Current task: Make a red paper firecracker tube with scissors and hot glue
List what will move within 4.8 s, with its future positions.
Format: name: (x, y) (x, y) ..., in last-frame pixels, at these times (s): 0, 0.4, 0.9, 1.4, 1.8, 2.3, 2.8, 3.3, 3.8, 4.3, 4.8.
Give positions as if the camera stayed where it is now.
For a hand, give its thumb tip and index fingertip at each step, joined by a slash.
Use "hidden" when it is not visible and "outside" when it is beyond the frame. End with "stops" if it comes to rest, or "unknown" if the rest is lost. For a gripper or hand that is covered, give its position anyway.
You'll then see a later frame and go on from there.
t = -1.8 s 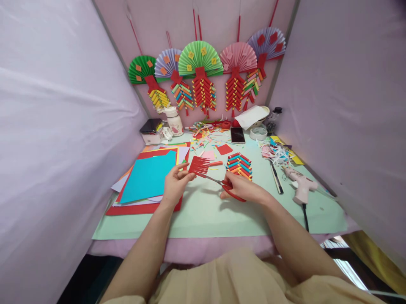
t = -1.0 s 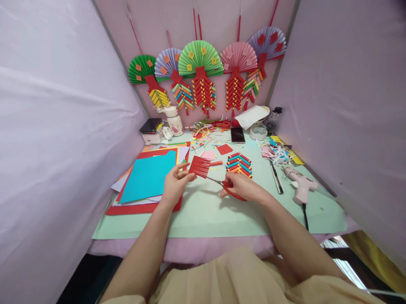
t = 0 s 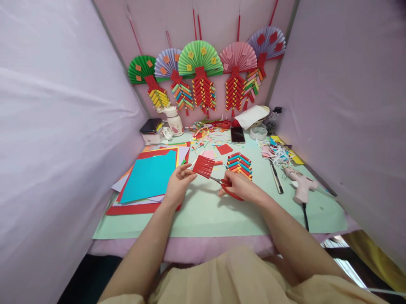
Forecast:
fringed red paper piece: (204, 166) (203, 166) (203, 167) (205, 169) (206, 169) (205, 169) (200, 165) (194, 162) (200, 165) stops
left hand: (197, 175)/(191, 165) (198, 175)/(193, 166) (198, 175)/(192, 166) (200, 177)/(193, 167) (200, 177)/(194, 168) (200, 177)/(194, 168) (195, 174)/(188, 167) (189, 171)/(181, 164) (195, 173)/(187, 166) stops

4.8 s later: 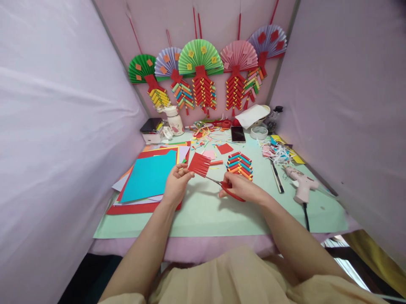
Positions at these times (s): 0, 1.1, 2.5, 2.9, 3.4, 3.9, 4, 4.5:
red-handled scissors: (223, 184) (221, 185) (223, 186) (222, 178) (167, 172) (156, 169) stops
fringed red paper piece: (199, 164) (204, 167) (195, 163) (185, 161) (189, 211) (181, 203) (189, 198) (221, 187)
left hand: (194, 173)/(187, 165) (199, 176)/(191, 168) (190, 171)/(183, 164) (179, 170)/(175, 164) (174, 213)/(180, 202) (171, 204)/(174, 197) (180, 200)/(182, 192) (208, 188)/(213, 185)
right hand: (219, 195)/(228, 187) (217, 197)/(226, 187) (218, 199)/(227, 188) (215, 186)/(224, 182) (160, 182)/(164, 174) (193, 178)/(190, 172) (204, 176)/(201, 168) (225, 165)/(224, 164)

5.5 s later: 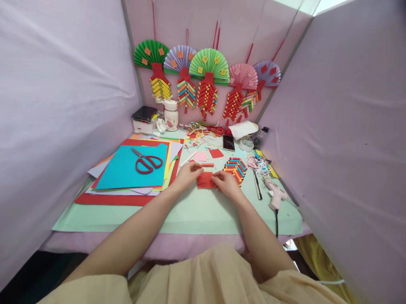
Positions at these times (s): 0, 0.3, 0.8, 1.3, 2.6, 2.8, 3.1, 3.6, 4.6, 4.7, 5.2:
fringed red paper piece: (206, 180) (204, 182) (209, 181) (208, 181) (204, 182) (203, 181) (201, 193) (203, 196) (208, 193) stops
left hand: (204, 170)/(204, 169) (202, 174)/(207, 172) (209, 184)/(211, 186) (206, 177)/(209, 178) (172, 156)/(176, 152) (163, 157)/(162, 151) (163, 160)/(161, 155) (164, 162)/(157, 159) (168, 152)/(160, 145) (169, 153)/(160, 146) (171, 158)/(164, 151)
right hand: (212, 177)/(213, 178) (217, 177)/(213, 175) (215, 178)/(211, 176) (218, 172)/(216, 172) (208, 179)/(207, 172) (204, 186)/(202, 176) (209, 188)/(199, 189) (204, 189)/(200, 186) (205, 188)/(202, 184) stops

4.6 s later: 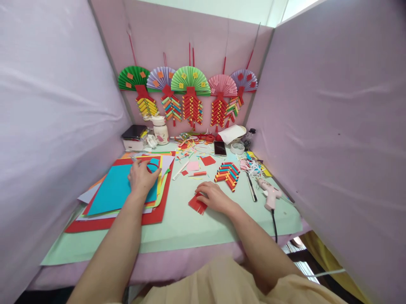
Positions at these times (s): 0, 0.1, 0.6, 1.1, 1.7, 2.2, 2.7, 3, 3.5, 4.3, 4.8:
bunch of colored paper sheets with blue top sheet: (122, 186) (122, 186) (122, 186) (122, 186) (122, 186) (122, 186) (122, 186) (127, 186) (132, 177) (131, 169) (126, 174)
left hand: (159, 167)/(150, 161) (159, 168)/(151, 162) (162, 173)/(155, 167) (161, 171)/(155, 166) (161, 174)/(155, 170) (138, 172)/(129, 168) (114, 191)/(97, 187) (107, 189)/(93, 187) (106, 187)/(105, 180) (121, 177)/(126, 177) (111, 187)/(111, 188)
right hand: (198, 198)/(195, 195) (198, 198)/(195, 195) (198, 195)/(195, 193) (199, 193)/(196, 192) (160, 205)/(158, 201) (165, 210)/(163, 206) (137, 217)/(139, 198) (134, 220)/(142, 197) (148, 185)/(148, 190) (147, 175)/(149, 183) (138, 191)/(139, 191)

